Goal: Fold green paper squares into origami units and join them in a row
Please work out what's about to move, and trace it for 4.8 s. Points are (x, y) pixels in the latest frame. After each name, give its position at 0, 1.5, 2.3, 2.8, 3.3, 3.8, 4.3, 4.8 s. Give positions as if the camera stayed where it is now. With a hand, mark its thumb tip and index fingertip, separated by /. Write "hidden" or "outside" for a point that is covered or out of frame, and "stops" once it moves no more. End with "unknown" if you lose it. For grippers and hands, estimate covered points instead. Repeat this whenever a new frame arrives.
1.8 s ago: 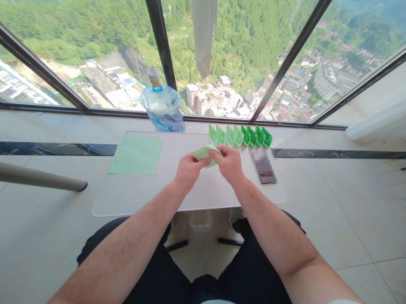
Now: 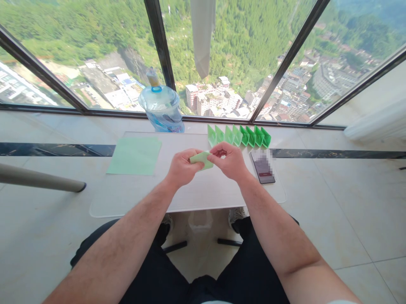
folded light green origami paper: (202, 160) (205, 161) (204, 160) (200, 157) (196, 153) (196, 151) (205, 153) (203, 154)
left hand: (203, 164)/(206, 161) (208, 164)/(204, 164) (207, 164)/(205, 161) (204, 160)/(203, 154) (200, 157)/(199, 151) (200, 156)/(198, 150) (200, 150)/(197, 154) (195, 150)/(192, 148)
right hand: (208, 156)/(211, 155) (208, 152)/(211, 156) (208, 151)/(209, 154) (208, 151)/(211, 155) (208, 154)/(210, 156) (209, 153)/(213, 156) (207, 156)/(215, 161) (210, 153)/(209, 147)

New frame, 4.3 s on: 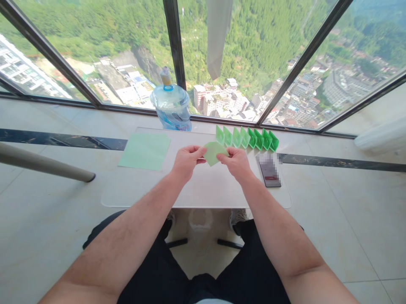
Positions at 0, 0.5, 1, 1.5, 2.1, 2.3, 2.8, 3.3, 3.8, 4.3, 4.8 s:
left hand: (210, 149)/(206, 153) (204, 148)/(202, 147) (206, 154)/(204, 146) (209, 155)/(204, 145) (209, 154)/(206, 141) (210, 153)/(207, 147) (209, 153)/(208, 148) stops
right hand: (216, 156)/(223, 161) (219, 153)/(218, 147) (220, 156)/(219, 148) (217, 154)/(221, 139) (219, 153)/(223, 151) (219, 153)/(221, 152) (222, 152)/(218, 149) (221, 156)/(215, 149) (223, 155)/(218, 150) stops

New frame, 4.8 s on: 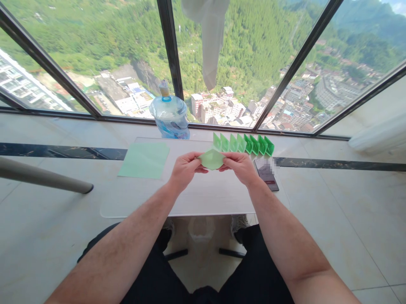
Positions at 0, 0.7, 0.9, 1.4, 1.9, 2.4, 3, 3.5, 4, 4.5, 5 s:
left hand: (205, 160)/(208, 157) (205, 160)/(208, 155) (205, 160)/(207, 158) (203, 161)/(202, 161) (209, 161)/(199, 153) (208, 160)/(200, 155) (208, 160)/(201, 155) (211, 162)/(204, 157) (208, 158)/(203, 162) (205, 157)/(206, 158) (206, 156)/(207, 159)
right hand: (222, 160)/(217, 155) (223, 161)/(217, 156) (223, 163)/(217, 156) (223, 164)/(219, 161) (219, 164)/(215, 164) (214, 160)/(217, 157) (215, 159)/(217, 161) (212, 160)/(214, 163) (213, 160)/(217, 164) (214, 161)/(219, 166) (214, 161)/(220, 166)

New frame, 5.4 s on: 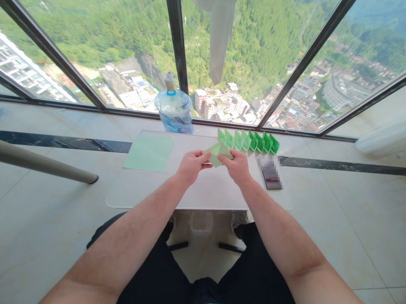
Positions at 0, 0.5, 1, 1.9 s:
left hand: (215, 154)/(213, 156) (216, 161)/(210, 164) (211, 152)/(209, 156) (209, 151)/(206, 147)

